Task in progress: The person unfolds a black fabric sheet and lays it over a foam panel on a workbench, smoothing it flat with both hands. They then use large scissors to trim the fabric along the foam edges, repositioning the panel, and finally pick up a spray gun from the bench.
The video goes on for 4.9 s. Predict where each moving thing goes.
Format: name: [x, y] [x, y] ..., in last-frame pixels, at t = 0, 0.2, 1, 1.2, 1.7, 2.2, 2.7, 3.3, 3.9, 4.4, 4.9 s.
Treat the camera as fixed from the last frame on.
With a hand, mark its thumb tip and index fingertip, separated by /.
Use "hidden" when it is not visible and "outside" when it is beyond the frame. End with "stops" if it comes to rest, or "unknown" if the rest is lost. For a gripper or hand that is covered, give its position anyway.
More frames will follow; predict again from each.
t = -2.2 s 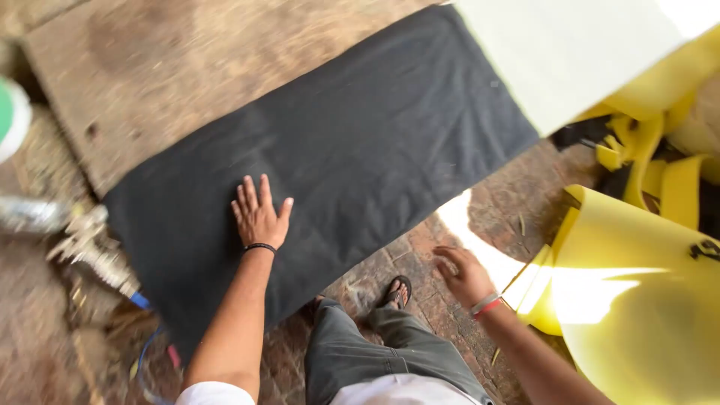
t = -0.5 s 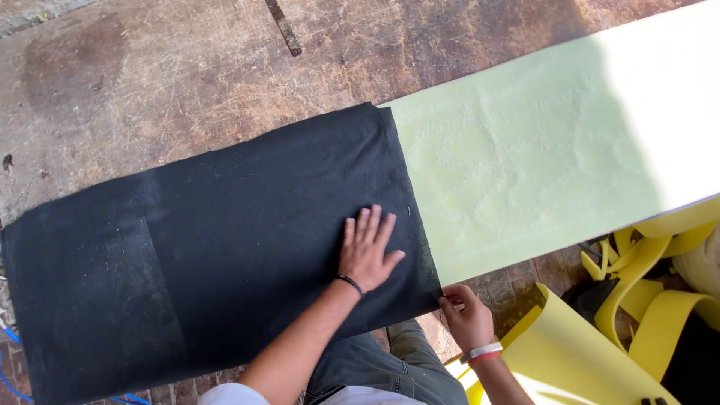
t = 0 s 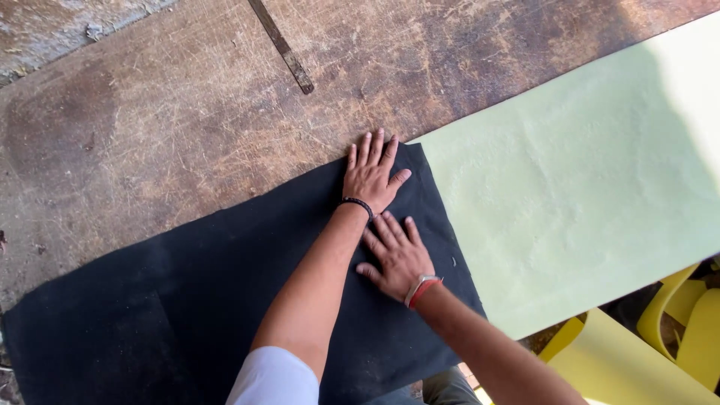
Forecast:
left hand: [408, 169]/[394, 132] [341, 221]/[321, 186] [347, 270]/[314, 238] [424, 337]/[399, 295] [331, 335]/[297, 312] [180, 362]/[146, 354] [107, 308]/[76, 291] [116, 345]/[80, 339] [227, 373]/[189, 361] [351, 378]/[319, 343] [263, 379]/[237, 349]
right hand: [358, 266]/[363, 223] [357, 188]/[370, 146] [400, 262]/[432, 222] [430, 321]/[453, 279] [363, 338]/[358, 298] [216, 342]/[202, 304] [120, 282]/[114, 241] [120, 276]/[115, 236] outside/[221, 376] [403, 304]/[426, 264] [335, 328]/[340, 286]

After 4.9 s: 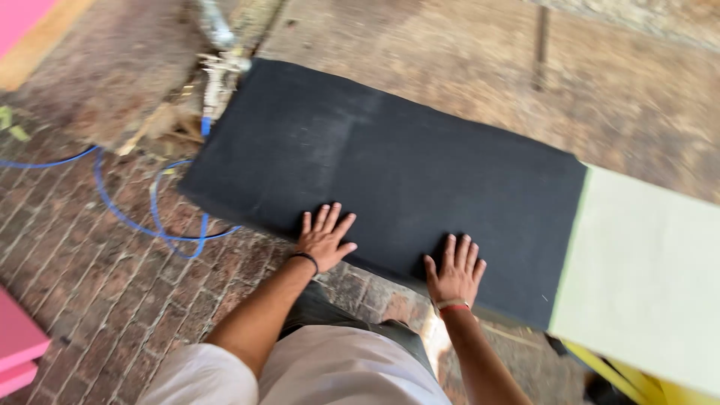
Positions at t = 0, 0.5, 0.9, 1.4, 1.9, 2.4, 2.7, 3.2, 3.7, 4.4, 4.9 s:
large metal scissors with brass handles: [187, 86] [187, 86] [187, 86] [169, 117] [226, 189] [441, 375] [538, 399] [573, 347] [589, 327] [548, 311] [493, 292]
black fabric sheet with notched corner: [388, 180] [388, 180] [388, 180] [388, 180] [388, 180] [388, 180] [388, 180] [388, 180] [388, 180] [418, 203] [418, 194]
left hand: [353, 245]/[351, 214] [277, 192]/[272, 163] [211, 110]/[196, 88] [190, 114]/[188, 122] [254, 206]/[245, 214] [435, 400]/[425, 399] [511, 370]/[516, 365] [495, 283]/[497, 280] [495, 304]/[501, 306] [496, 306]/[479, 308] [495, 315]/[482, 314]
right hand: [428, 257]/[454, 235] [335, 197]/[358, 173] [288, 203]/[311, 177] [290, 224]/[305, 195] [288, 253]/[292, 245] [392, 384]/[381, 378] outside [557, 382]/[556, 399] [619, 365]/[619, 371] [573, 335]/[578, 337] [506, 306]/[519, 312]

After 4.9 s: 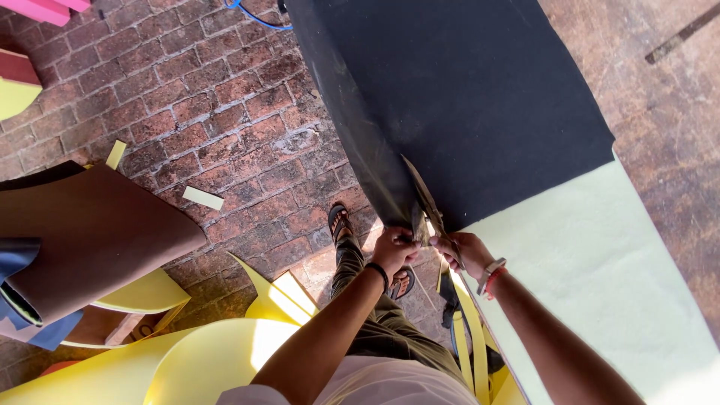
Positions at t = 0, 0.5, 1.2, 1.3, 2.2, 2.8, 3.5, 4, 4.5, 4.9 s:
large metal scissors with brass handles: [432, 214] [381, 124] [371, 118] [371, 117] [316, 14] outside outside outside [446, 110] [446, 110]
black fabric sheet with notched corner: [450, 90] [447, 55] [433, 31] [440, 29] outside outside outside [416, 36] stops
long black fabric strip: hidden [380, 204] [354, 159] [348, 146] [335, 123] [310, 99] [314, 126] [320, 115] [330, 145] [326, 201]
left hand: [419, 243]/[411, 235] [393, 263]/[388, 249] [354, 111]/[342, 96] [359, 97]/[346, 81] [318, 123]/[319, 119] [279, 121]/[283, 121] [282, 143]/[283, 146] [289, 108]/[293, 115] [312, 134]/[334, 117] [276, 258]/[311, 265]
right hand: [433, 239]/[439, 254] [375, 139]/[389, 159] [371, 145]/[384, 164] [372, 146]/[384, 165] [312, 29]/[326, 54] [307, 10]/[319, 32] outside [383, 11]/[382, 30] [387, 171]/[388, 164] [305, 282]/[320, 271]

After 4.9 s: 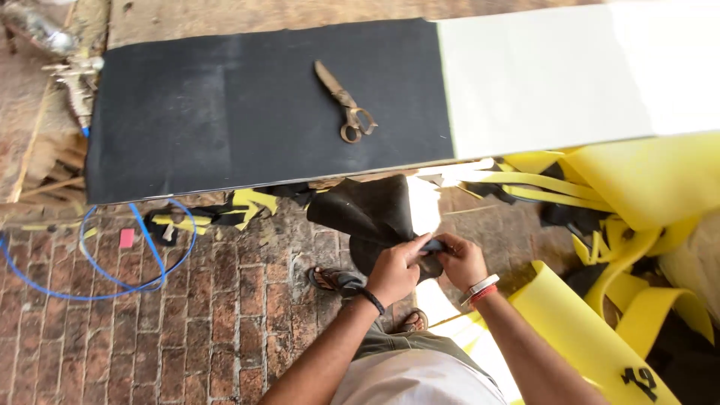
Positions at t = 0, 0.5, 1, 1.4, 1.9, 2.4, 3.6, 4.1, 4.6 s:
long black fabric strip: [377, 219] [535, 293] [595, 239] [633, 209] [632, 161] [638, 130] [578, 57] [574, 68] [570, 69]
left hand: [418, 267]/[433, 237] [510, 225]/[514, 215] [535, 150]/[530, 154] [522, 171]/[516, 155] [452, 152]/[445, 148] [441, 114]/[441, 101] [409, 15]/[402, 12] [401, 22]/[395, 20] [406, 13]/[398, 10]
right hand: [442, 257]/[436, 242] [587, 275]/[579, 264] outside outside outside outside unknown

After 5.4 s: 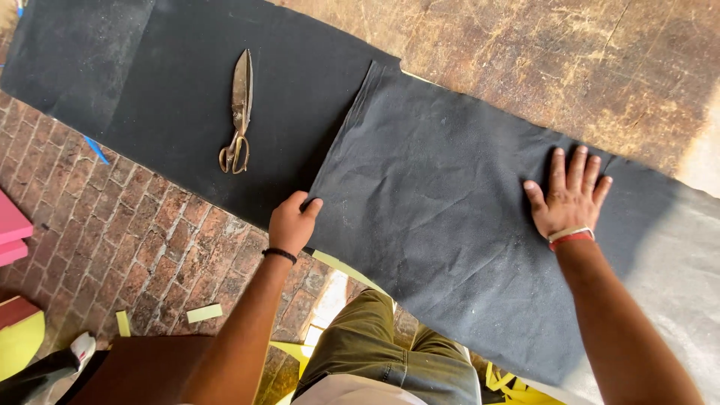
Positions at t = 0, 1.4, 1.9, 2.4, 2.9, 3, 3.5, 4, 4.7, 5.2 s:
long black fabric strip: [518, 231] [507, 238] [501, 238] [540, 268] [540, 268] [540, 268] [540, 268] [571, 269] [584, 279] [553, 281]
left hand: [322, 196]/[310, 197] [369, 113]/[355, 109] [382, 134]/[375, 108] [483, 210]/[481, 164] [659, 292]/[685, 245] [683, 308]/[715, 264] outside outside outside [648, 295]/[683, 266]
right hand: [525, 180]/[558, 148] [389, 168]/[413, 134] [385, 128]/[406, 93] [542, 219]/[583, 196] outside outside outside outside outside outside

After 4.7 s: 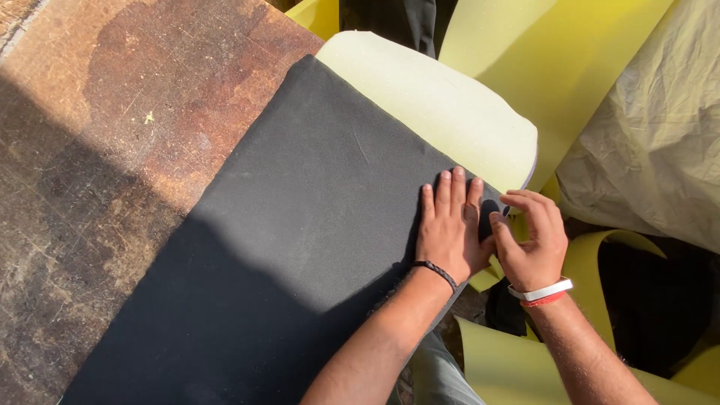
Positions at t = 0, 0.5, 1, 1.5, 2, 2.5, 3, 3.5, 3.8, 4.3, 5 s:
long black fabric strip: [259, 281] [268, 299] stops
left hand: [479, 229]/[457, 177] [278, 228]/[250, 196] [262, 228]/[213, 213] [236, 381]/[185, 381] outside [359, 332]/[309, 304] [261, 312]/[222, 284] outside outside outside outside
right hand: [493, 219]/[501, 202] [279, 157]/[275, 109] [385, 206]/[400, 149] [273, 350]/[251, 300] outside/[254, 385] [348, 207]/[363, 152] [210, 151]/[223, 99] [99, 400]/[66, 360] outside outside outside

